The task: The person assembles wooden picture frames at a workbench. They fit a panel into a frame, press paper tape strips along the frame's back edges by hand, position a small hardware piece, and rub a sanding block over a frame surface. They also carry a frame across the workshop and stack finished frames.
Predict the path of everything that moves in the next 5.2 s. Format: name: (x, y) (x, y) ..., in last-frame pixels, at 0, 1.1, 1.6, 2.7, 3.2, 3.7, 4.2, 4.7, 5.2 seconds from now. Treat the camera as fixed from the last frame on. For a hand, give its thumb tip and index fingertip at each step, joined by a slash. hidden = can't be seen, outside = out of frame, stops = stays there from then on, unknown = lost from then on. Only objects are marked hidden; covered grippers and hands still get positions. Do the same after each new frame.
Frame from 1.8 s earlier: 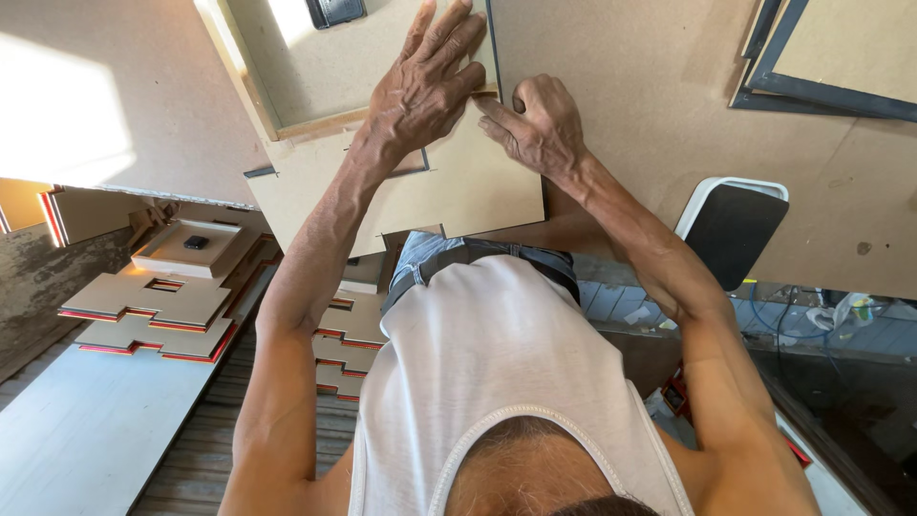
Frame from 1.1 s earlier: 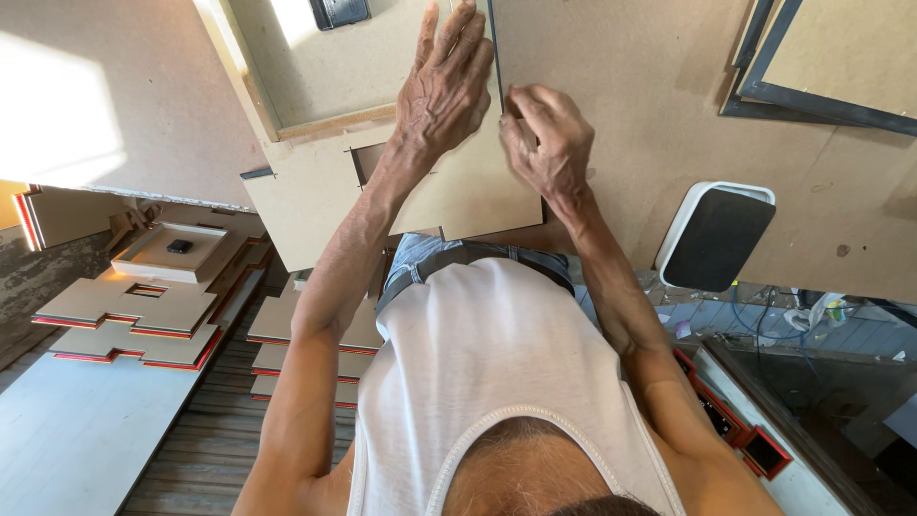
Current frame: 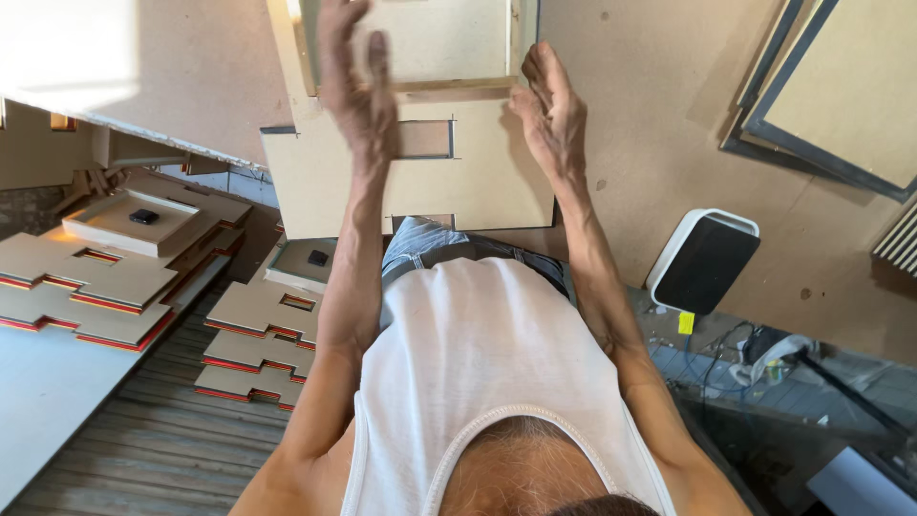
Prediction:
wooden wall clock panel with plain back box: (415, 100) (443, 82) (431, 78) outside (381, 238) (393, 443) (349, 246) (313, 220) (305, 233)
left hand: (374, 39)/(362, 12) (354, 63)/(322, 28) (397, 43)/(284, 18) (391, 332)/(378, 330) (432, 379)/(422, 369) (481, 402)/(478, 395) (487, 395)/(486, 387) (497, 362)/(497, 356) (516, 351)/(519, 346)
right hand: (518, 90)/(544, 45) (505, 91)/(561, 10) (475, 100)/(548, 11) (418, 190)/(397, 136) (421, 365)/(376, 333) outside (359, 301)/(351, 295) (332, 267)/(329, 270) (303, 272)/(301, 278)

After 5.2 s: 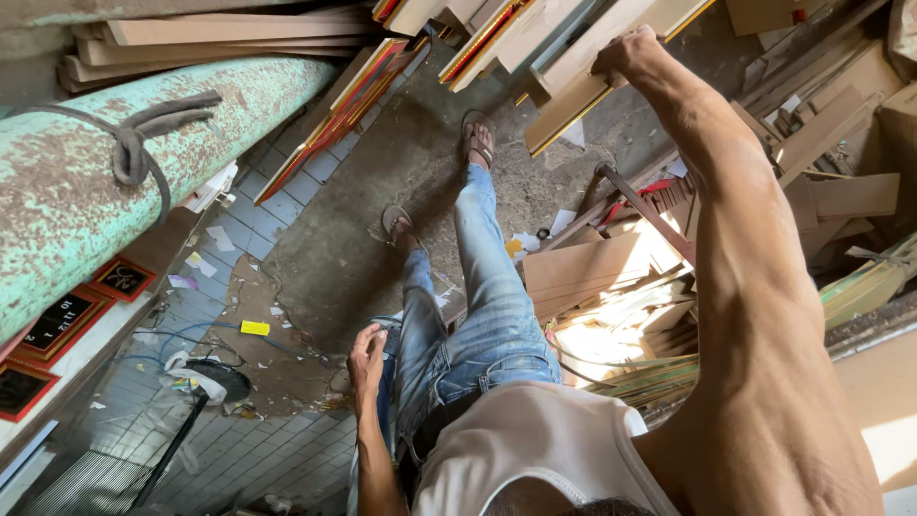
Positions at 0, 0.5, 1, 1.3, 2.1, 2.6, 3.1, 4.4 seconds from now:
wooden wall clock panel with plain back box: (602, 64) (560, 60) (546, 67) stops
wooden wall clock panel with plain back box: (341, 107) (341, 107) (334, 109) (372, 158) (573, 352) (680, 363) (666, 383) (714, 365)
left hand: (385, 323)/(379, 315) (368, 322)/(362, 313) (283, 334)/(280, 324) (247, 351)/(246, 341) (540, 231)/(523, 227) (868, 263)/(812, 235) (902, 347)/outside (642, 396)/(645, 381)
right hand: (590, 76)/(572, 45) (540, 46)/(521, 17) (284, 85)/(294, 85) (331, 153)/(339, 151) outside outside/(647, 515) (597, 479)/(591, 477) (425, 485)/(424, 497)

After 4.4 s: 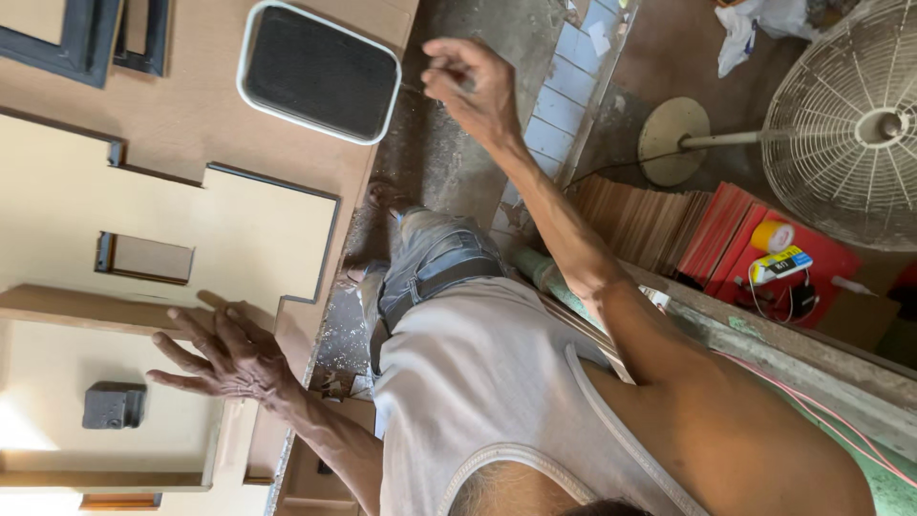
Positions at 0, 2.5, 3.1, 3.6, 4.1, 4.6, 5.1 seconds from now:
wooden wall clock panel with plain back box: (136, 344) outside (459, 487) (437, 458) (458, 429) (479, 423) (523, 416)
left hand: (226, 308)/(226, 310) (406, 470)/(423, 488) (496, 300)/(501, 288) (465, 211)/(461, 197) (458, 190)/(452, 177) (460, 189)/(455, 180) (525, 112)/(515, 106)
right hand: (433, 70)/(427, 44) outside (383, 457)/(417, 422) (405, 402)/(423, 388) (414, 401)/(426, 395) (429, 413)/(437, 416) (541, 218)/(545, 219)

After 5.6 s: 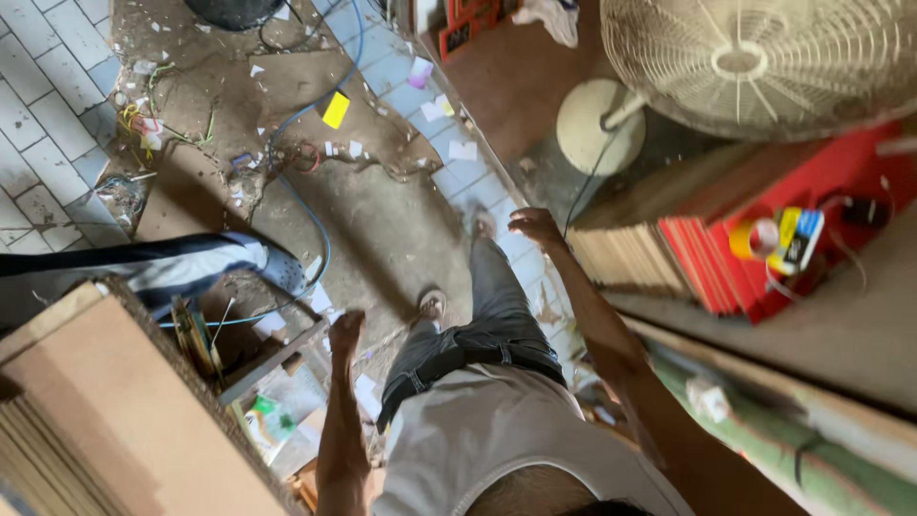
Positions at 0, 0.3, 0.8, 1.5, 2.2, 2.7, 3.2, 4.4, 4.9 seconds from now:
wall clock panel with green-edged back box: (470, 20) (470, 20) outside (495, 40) (408, 329) (506, 453) outside outside outside
left hand: (370, 295)/(370, 292) (375, 291)/(377, 293) (425, 168)/(414, 175) (469, 247)/(459, 257) (521, 386)/(518, 370) (542, 455)/(499, 462) outside outside outside
right hand: (495, 216)/(497, 207) (483, 24)/(483, 31) outside outside (425, 360)/(421, 370) (516, 455)/(524, 488) outside outside outside

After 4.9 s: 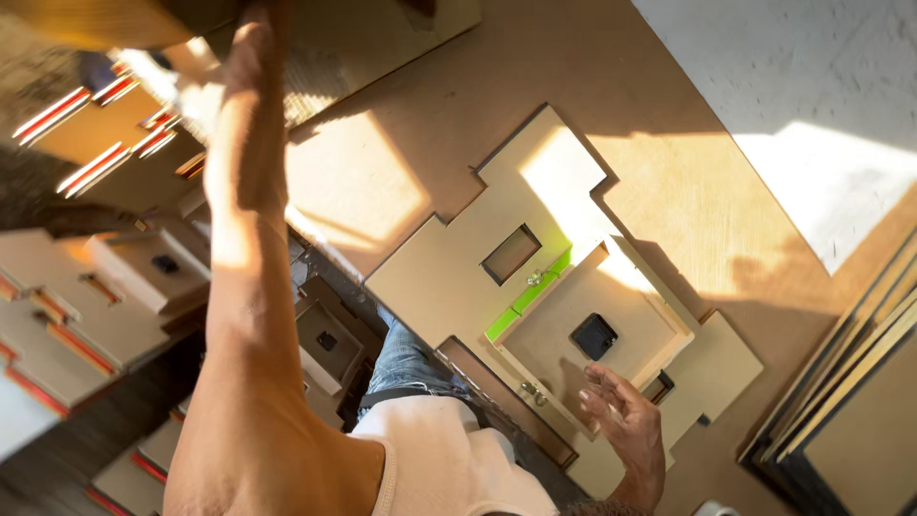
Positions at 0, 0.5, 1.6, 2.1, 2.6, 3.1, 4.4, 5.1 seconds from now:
brown paper tape strip: hidden hidden outside outside (659, 513) (666, 512) (683, 495) outside
right hand: (587, 392)/(597, 366) (553, 393)/(587, 361) outside outside outside outside outside outside

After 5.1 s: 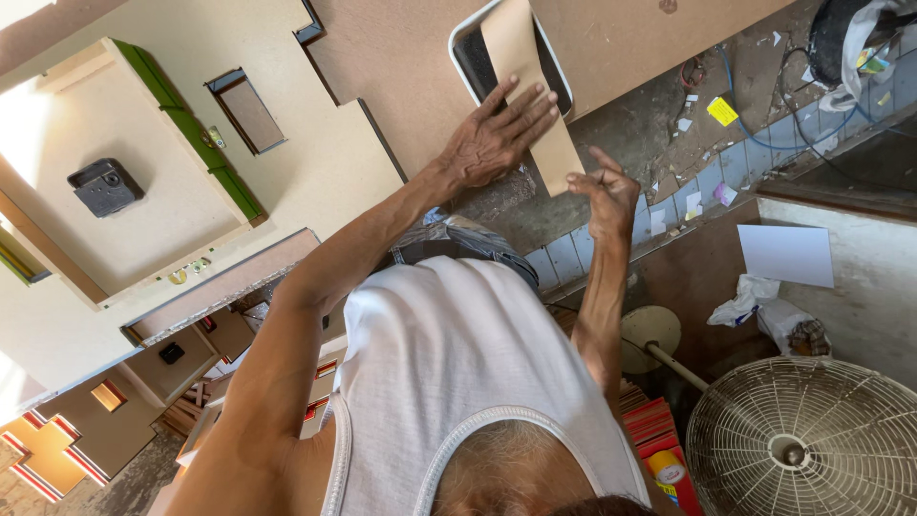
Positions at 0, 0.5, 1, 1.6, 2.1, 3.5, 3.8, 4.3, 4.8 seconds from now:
brown paper tape strip: (530, 97) (532, 138) (520, 174) (540, 177) (374, 308) (181, 279) (184, 277) stops
left hand: (524, 138)/(561, 105) (515, 144)/(545, 102) (495, 151)/(519, 116) (501, 160)/(511, 100) (373, 297)/(374, 248) (114, 306)/(99, 306) (112, 303)/(102, 307) (117, 302)/(108, 309) (115, 308)/(78, 307)
right hand: (571, 181)/(577, 183) (576, 219)/(580, 221) (573, 256)/(580, 259) (595, 237)/(600, 234) (381, 322)/(388, 322) (250, 245)/(261, 233) (251, 235)/(267, 230) (244, 239)/(262, 232) (267, 227)/(286, 207)

